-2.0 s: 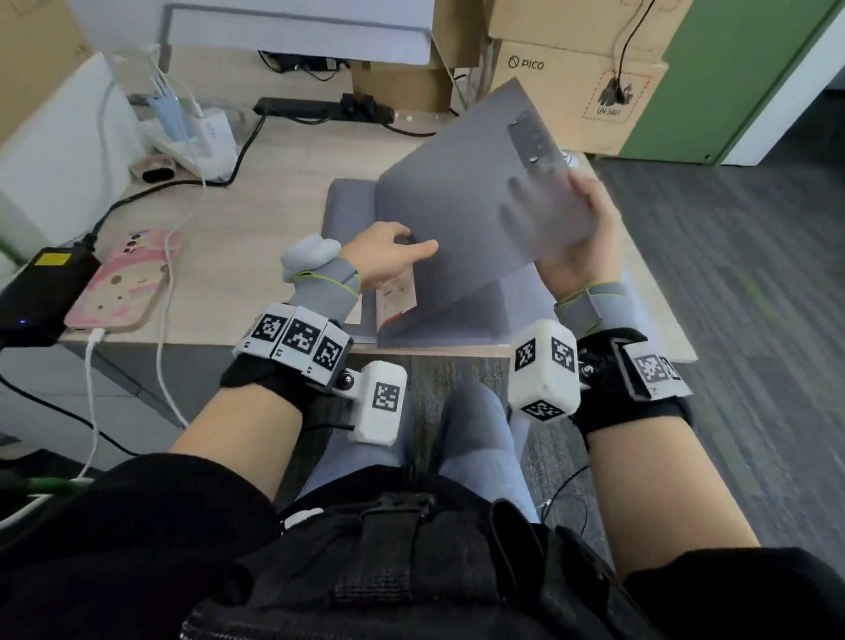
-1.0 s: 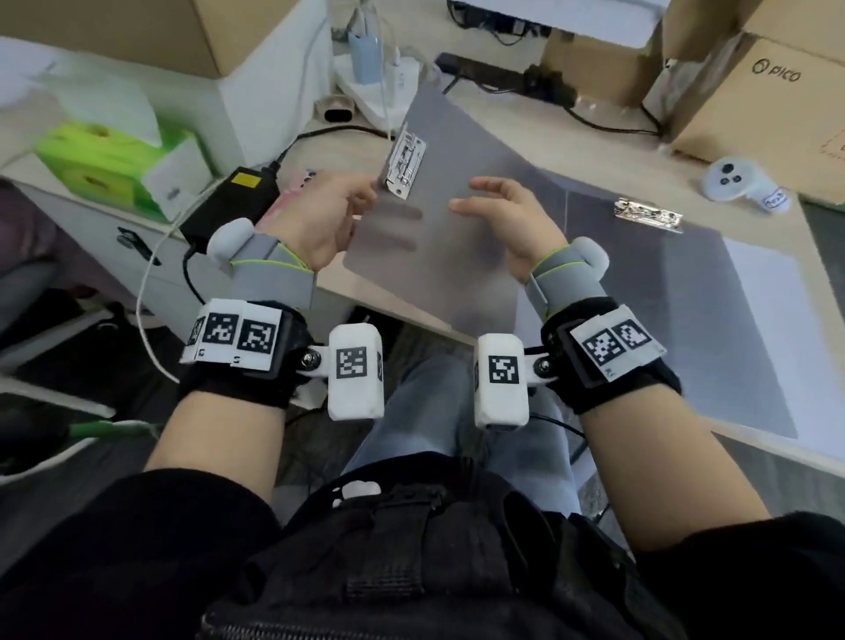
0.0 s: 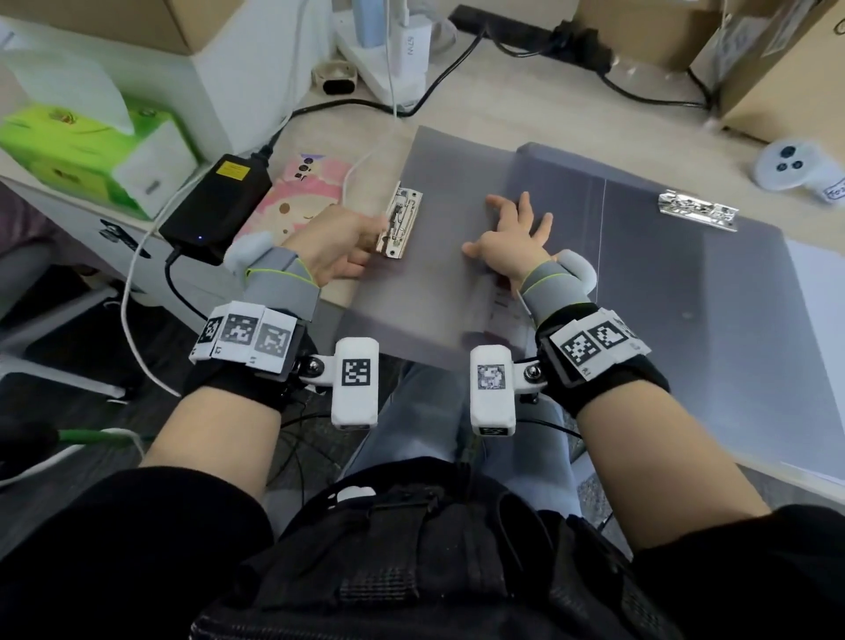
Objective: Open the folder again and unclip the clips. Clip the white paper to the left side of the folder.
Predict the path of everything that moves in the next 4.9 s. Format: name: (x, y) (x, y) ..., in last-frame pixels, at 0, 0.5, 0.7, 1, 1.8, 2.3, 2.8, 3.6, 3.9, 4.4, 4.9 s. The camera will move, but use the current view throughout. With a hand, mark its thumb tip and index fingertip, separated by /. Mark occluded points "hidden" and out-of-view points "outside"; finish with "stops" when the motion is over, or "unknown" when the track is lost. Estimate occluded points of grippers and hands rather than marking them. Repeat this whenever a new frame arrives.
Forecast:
translucent gray folder with metal clips: (588, 271) (585, 266) (586, 266) (589, 281) (561, 288) (558, 289) (574, 291) stops
white paper sheets: (819, 330) (819, 330) (819, 330) (819, 330) (819, 330) (819, 330) (819, 330) (819, 330) (819, 330) (802, 347) (807, 356)
left hand: (389, 222)/(399, 238) (402, 174)/(415, 198) (415, 194)/(417, 200) (450, 178)/(457, 172) (677, 201)/(677, 199) (661, 202)/(668, 203) (718, 177)/(720, 180) (712, 236)/(730, 226) (727, 276)/(751, 271) (803, 396)/(817, 373) (822, 438)/(822, 403)
right hand: (471, 249)/(485, 204) (471, 248)/(486, 203) (475, 244)/(488, 203) (513, 226)/(515, 200) (679, 238)/(704, 242) (671, 239)/(708, 242) (673, 234)/(711, 239) (732, 281)/(741, 273) (825, 342)/outside outside outside

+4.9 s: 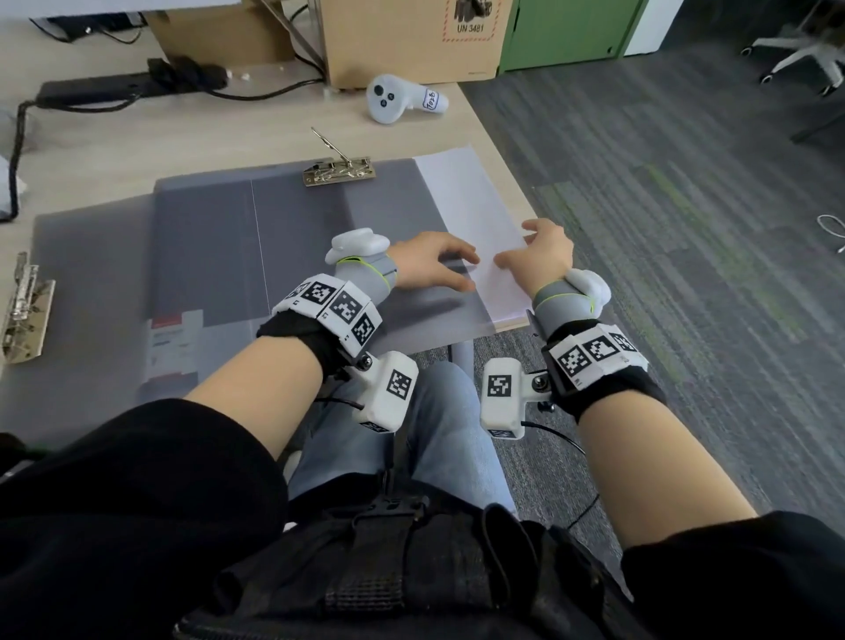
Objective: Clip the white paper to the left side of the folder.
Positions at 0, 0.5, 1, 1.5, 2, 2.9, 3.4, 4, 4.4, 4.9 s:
white paper sheets: (478, 231) (479, 187) (520, 84) (475, 57) (369, 25) (286, 75) (212, 144) (144, 291) (133, 301) (132, 304)
left hand: (475, 291)/(476, 264) (436, 242)/(444, 228) (444, 150)/(418, 149) (386, 91)/(380, 88) (241, 106)/(227, 65) (193, 124)/(180, 100) (118, 182)/(108, 179) outside (1, 305)/(17, 290) (8, 274)/(30, 278)
right hand: (500, 256)/(520, 226) (539, 222)/(541, 208) (624, 166)/(621, 155) (588, 149)/(591, 127) (437, 140)/(433, 105) (357, 145)/(358, 125) (296, 180)/(289, 162) (218, 282)/(221, 278) (195, 283)/(209, 276) (192, 283)/(201, 278)

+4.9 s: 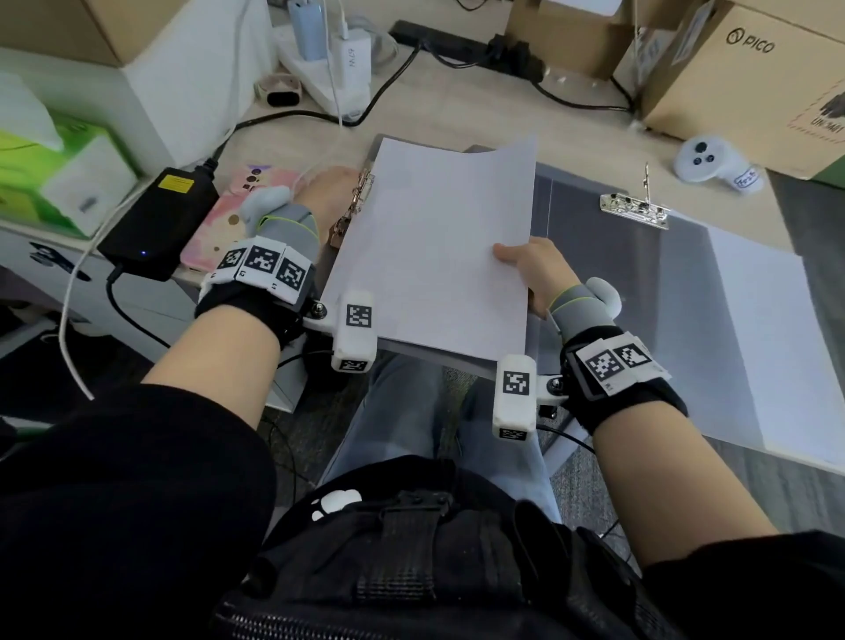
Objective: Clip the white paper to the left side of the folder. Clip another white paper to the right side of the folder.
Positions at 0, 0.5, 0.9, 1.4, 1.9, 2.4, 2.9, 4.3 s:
white paper sheets: (772, 340) (772, 340) (772, 340) (772, 340) (772, 340) (772, 340) (772, 340) outside
left hand: (364, 177)/(375, 188) (349, 185)/(345, 216) (353, 214)/(352, 238) (350, 230)/(341, 240) (345, 229)/(340, 216) (430, 231)/(433, 210) (609, 277)/(617, 266) (723, 278)/(701, 266)
right hand: (490, 253)/(487, 249) (491, 253)/(487, 251) (493, 252)/(495, 256) (494, 251)/(492, 248) (508, 259)/(538, 234) (522, 309)/(524, 287) (674, 318)/(677, 301) outside

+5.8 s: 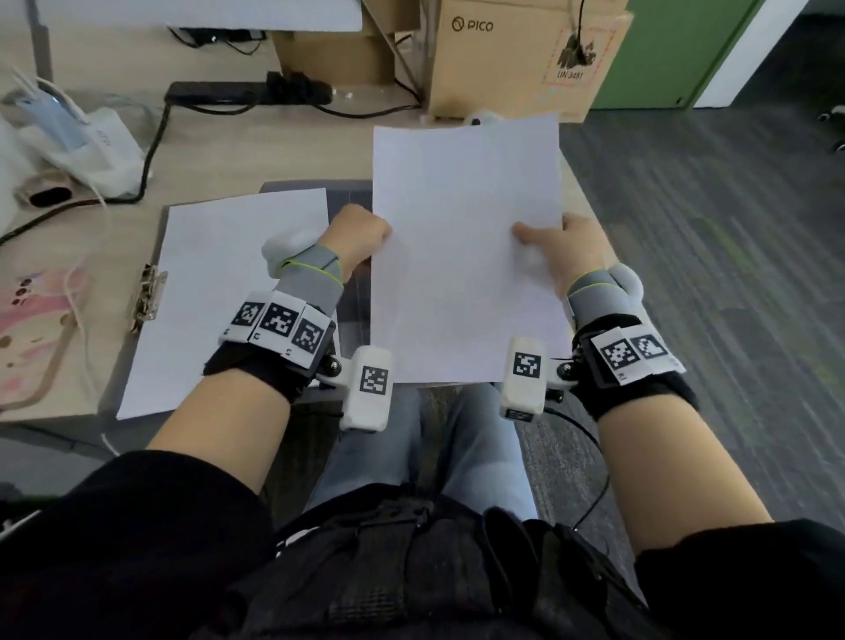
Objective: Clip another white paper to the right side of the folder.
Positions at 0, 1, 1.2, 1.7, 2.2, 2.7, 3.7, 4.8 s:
white paper sheets: (466, 251) (460, 298) (461, 299) (448, 289) (450, 285) (449, 288) (447, 287) (437, 283)
left hand: (393, 234)/(390, 238) (436, 214)/(459, 175) (431, 217)/(452, 177) (366, 215)/(375, 191) (378, 219)/(385, 203) (373, 219)/(379, 203) (377, 220)/(384, 202) (400, 245)/(421, 222)
right hand: (510, 229)/(517, 224) (513, 266)/(526, 259) (512, 266)/(524, 260) (514, 259)/(511, 262) (514, 253)/(520, 247) (498, 257)/(519, 249) (495, 251)/(504, 236) (418, 167)/(411, 178)

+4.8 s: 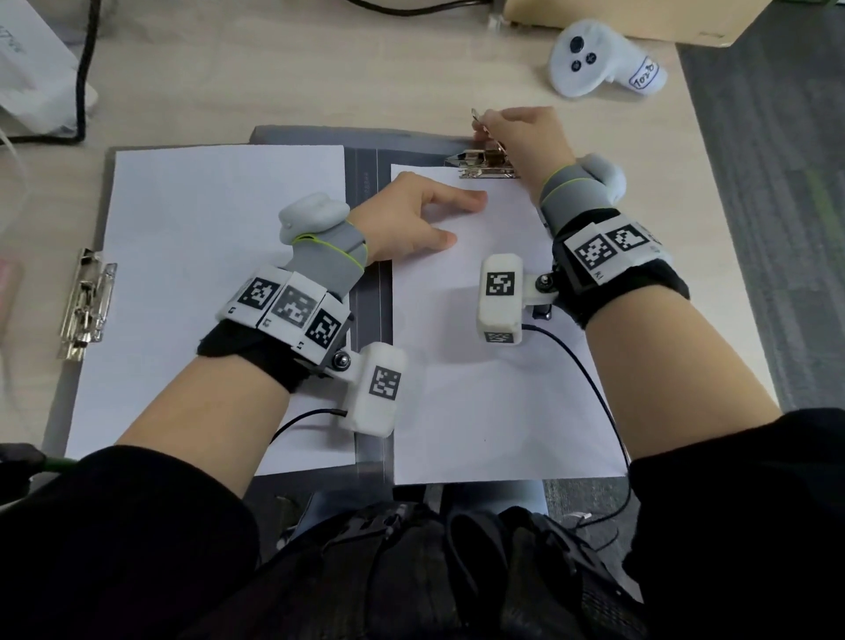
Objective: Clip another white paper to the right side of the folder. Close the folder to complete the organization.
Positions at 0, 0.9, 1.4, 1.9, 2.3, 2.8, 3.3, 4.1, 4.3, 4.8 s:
translucent gray folder with metal clips: (370, 310) (372, 304) (373, 309) (373, 309) (373, 309) (368, 317) (368, 349) (536, 286) (513, 289) (400, 262)
white paper sheets: (211, 297) (211, 297) (211, 297) (211, 297) (211, 297) (211, 297) (254, 296) hidden hidden hidden
white paper sheets: (491, 317) (494, 318) (502, 316) (509, 382) (509, 382) (509, 382) (509, 382) (509, 382) hidden hidden
left hand: (443, 242)/(476, 208) (449, 242)/(481, 207) (450, 243)/(484, 211) (399, 275)/(428, 243) (207, 323)/(193, 269) (88, 380)/(64, 348) outside (477, 359)/(446, 321) (440, 348)/(401, 306) (293, 338)/(293, 329)
right hand: (481, 120)/(469, 137) (457, 143)/(462, 123) (474, 145)/(470, 125) (440, 235)/(430, 217) (313, 313)/(313, 286) (265, 348)/(283, 296) (186, 314)/(261, 260) (747, 419)/(740, 342) (659, 417)/(640, 413) (519, 356)/(534, 327)

